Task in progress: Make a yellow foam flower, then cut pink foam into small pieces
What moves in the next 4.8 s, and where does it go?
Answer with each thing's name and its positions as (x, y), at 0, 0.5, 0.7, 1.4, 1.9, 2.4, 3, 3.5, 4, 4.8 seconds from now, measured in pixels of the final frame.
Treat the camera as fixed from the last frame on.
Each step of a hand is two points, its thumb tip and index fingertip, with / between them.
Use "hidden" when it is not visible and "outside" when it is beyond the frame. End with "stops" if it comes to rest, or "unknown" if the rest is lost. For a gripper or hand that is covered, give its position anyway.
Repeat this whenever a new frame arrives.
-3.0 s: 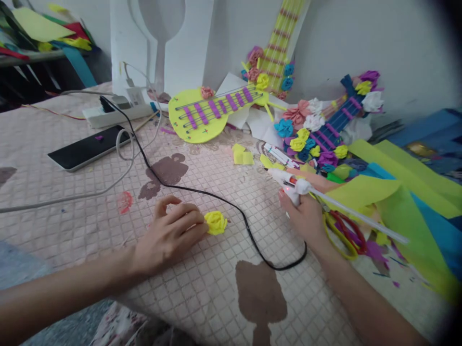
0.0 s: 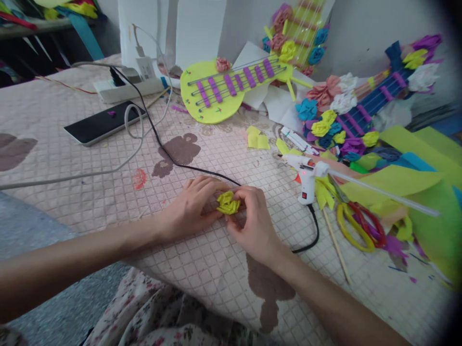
yellow handmade flower: (228, 203) (229, 202) (228, 201) (232, 164) (241, 139) (228, 139) (231, 150) (227, 145) stops
left hand: (223, 210)/(231, 193) (221, 209)/(231, 193) (221, 208)/(229, 194) (223, 172)/(230, 152) (233, 146)/(237, 125) (223, 146)/(224, 126) (224, 154)/(228, 139) (219, 152)/(223, 137) (220, 155)/(224, 139) (221, 152)/(222, 141)
right hand: (233, 216)/(233, 200) (233, 215)/(233, 196) (237, 214)/(239, 192) (266, 227)/(265, 210) (267, 231)/(263, 217) (256, 228)/(249, 215) (251, 232)/(245, 224) unknown

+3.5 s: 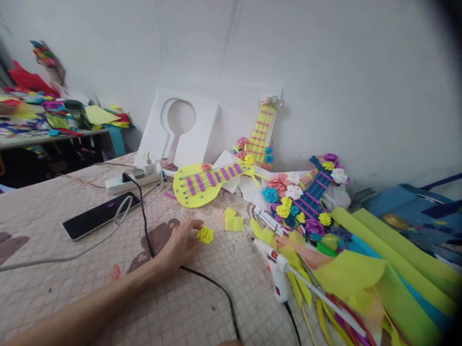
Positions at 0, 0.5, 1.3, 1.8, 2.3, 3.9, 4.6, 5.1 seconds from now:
yellow handmade flower: (206, 235) (206, 238) (206, 236) (206, 239) (207, 242) (211, 246) stops
left hand: (198, 242)/(202, 227) (200, 244)/(204, 228) (201, 241)/(202, 229) (199, 246)/(204, 233) (201, 247)/(205, 237) unknown

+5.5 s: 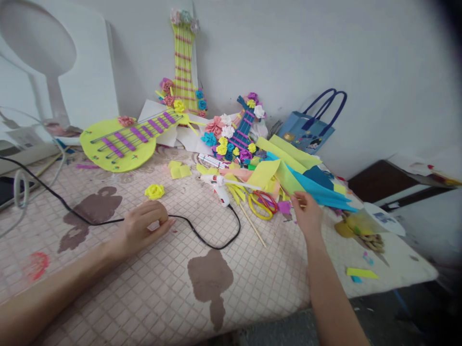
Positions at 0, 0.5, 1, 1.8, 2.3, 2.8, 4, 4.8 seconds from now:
yellow handmade flower: (154, 192) (154, 192) (154, 192) (154, 192) (154, 192) (185, 181) (159, 185) (159, 185)
red and yellow scissors: (262, 203) (261, 202) (284, 186) (273, 195) (267, 198) stops
pinkish-purple foam scrap: (284, 207) (284, 207) (284, 207) (265, 213) (222, 231) stops
left hand: (171, 220)/(164, 228) (199, 238)/(193, 244) (277, 237)/(278, 233) (275, 229)/(271, 231) (191, 211)/(199, 199) (179, 183)/(184, 179) (153, 177)/(152, 178) (148, 179)/(147, 173)
right hand: (295, 197)/(297, 193) (261, 206)/(263, 200) (279, 189)/(278, 183) (271, 197)/(273, 191) (268, 200)/(269, 194) (268, 201)/(269, 194) (268, 201)/(269, 195) (270, 198)/(272, 195)

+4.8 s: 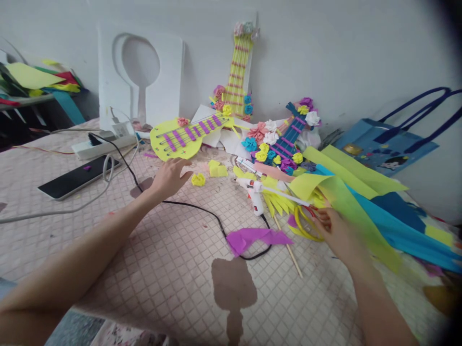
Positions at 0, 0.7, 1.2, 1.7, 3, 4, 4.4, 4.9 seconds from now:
yellow handmade flower: (199, 180) (191, 173) (190, 170) (188, 166) (188, 168) (184, 171) stops
left hand: (191, 172)/(191, 167) (194, 179)/(193, 167) (190, 174)/(193, 166) (188, 172)/(191, 165) (188, 173)/(190, 165) (187, 178)/(186, 167) (185, 181)/(186, 169) (188, 177)/(188, 167)
right hand: (314, 218)/(318, 216) (225, 198)/(221, 196) (203, 182)/(205, 183) (180, 176)/(185, 181) (204, 158)/(203, 163) (215, 177)/(216, 184) (273, 175)/(262, 181) (211, 198)/(209, 198)

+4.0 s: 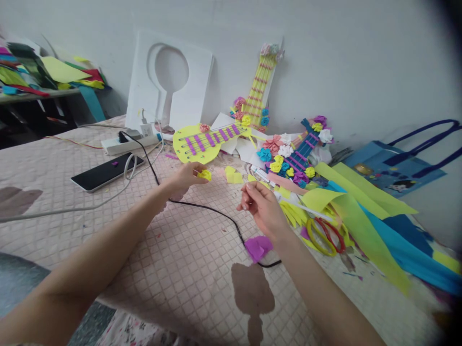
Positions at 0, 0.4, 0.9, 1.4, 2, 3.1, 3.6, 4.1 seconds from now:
yellow handmade flower: (205, 175) (202, 179) (203, 177) (203, 177) (212, 189) (215, 192) (211, 184) (209, 183)
left hand: (208, 181)/(206, 171) (205, 184)/(205, 173) (209, 181)/(209, 171) (209, 179)/(209, 170) (217, 177)/(220, 172) (218, 200)/(222, 185) (213, 191)/(215, 181) (211, 192)/(213, 177)
right hand: (248, 185)/(245, 191) (318, 191)/(307, 195) (230, 203)/(229, 202) (223, 193)/(220, 194) (251, 212)/(254, 209) (224, 183)/(225, 186) (337, 163)/(335, 164) unknown

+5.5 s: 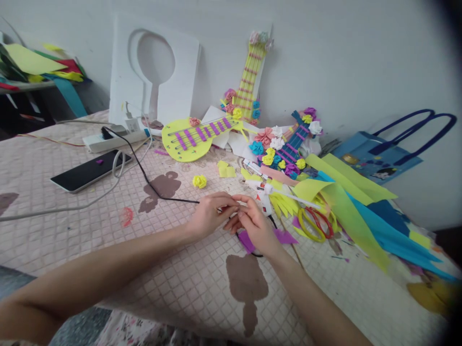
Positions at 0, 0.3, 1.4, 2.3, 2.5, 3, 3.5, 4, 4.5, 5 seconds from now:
left hand: (236, 205)/(239, 209) (225, 187)/(223, 198) (240, 204)/(236, 210) (245, 211)/(248, 213) (244, 211)/(248, 213) (243, 213)/(241, 214) (178, 152)/(179, 159) (153, 149)/(156, 147) (162, 157)/(156, 153) (159, 156)/(159, 149)
right hand: (236, 211)/(233, 200) (242, 211)/(238, 198) (254, 212)/(251, 206) (240, 217)/(236, 216) (241, 216)/(237, 217) (246, 213)/(235, 206) (245, 226)/(237, 214) (243, 230)/(233, 224) (243, 229)/(234, 224) (241, 227)/(234, 220)

